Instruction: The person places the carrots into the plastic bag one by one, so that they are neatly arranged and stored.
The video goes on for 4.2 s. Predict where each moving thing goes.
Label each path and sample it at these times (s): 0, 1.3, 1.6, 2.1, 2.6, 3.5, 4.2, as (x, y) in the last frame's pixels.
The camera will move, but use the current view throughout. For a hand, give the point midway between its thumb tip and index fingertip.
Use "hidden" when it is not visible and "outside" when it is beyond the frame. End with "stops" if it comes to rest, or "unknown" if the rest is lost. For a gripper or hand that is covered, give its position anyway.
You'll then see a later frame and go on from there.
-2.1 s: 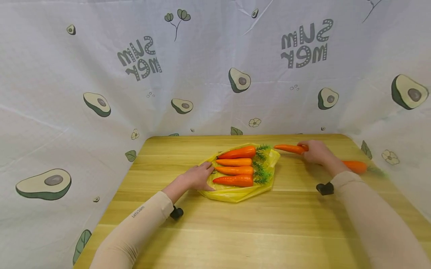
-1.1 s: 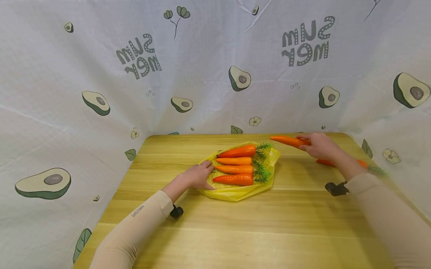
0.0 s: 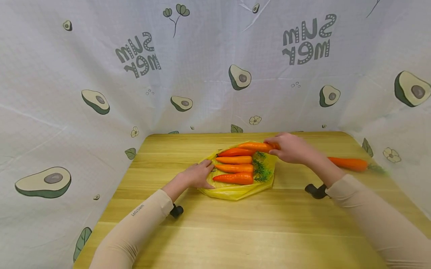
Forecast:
light orange carrot: (258, 147) (236, 157) stops
right hand: (275, 149) (252, 159) (251, 160) (250, 159) (265, 149) (310, 144) (331, 151)

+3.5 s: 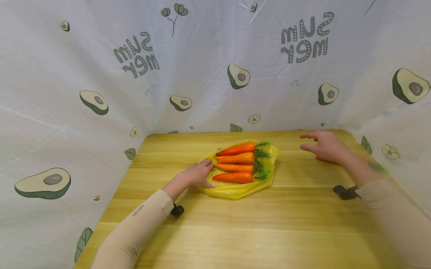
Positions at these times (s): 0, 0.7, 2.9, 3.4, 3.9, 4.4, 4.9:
red-orange carrot: (323, 160) (323, 160) (334, 160) (333, 156) (327, 151) (318, 149) (307, 146)
right hand: (309, 142) (330, 149) (356, 163) (355, 161) (346, 155) (337, 152) (326, 150)

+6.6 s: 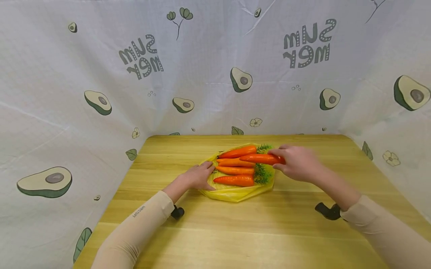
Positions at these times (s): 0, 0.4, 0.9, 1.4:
red-orange carrot: (265, 159) (248, 161) (241, 167) hidden
right hand: (280, 162) (268, 164) (258, 167) unknown

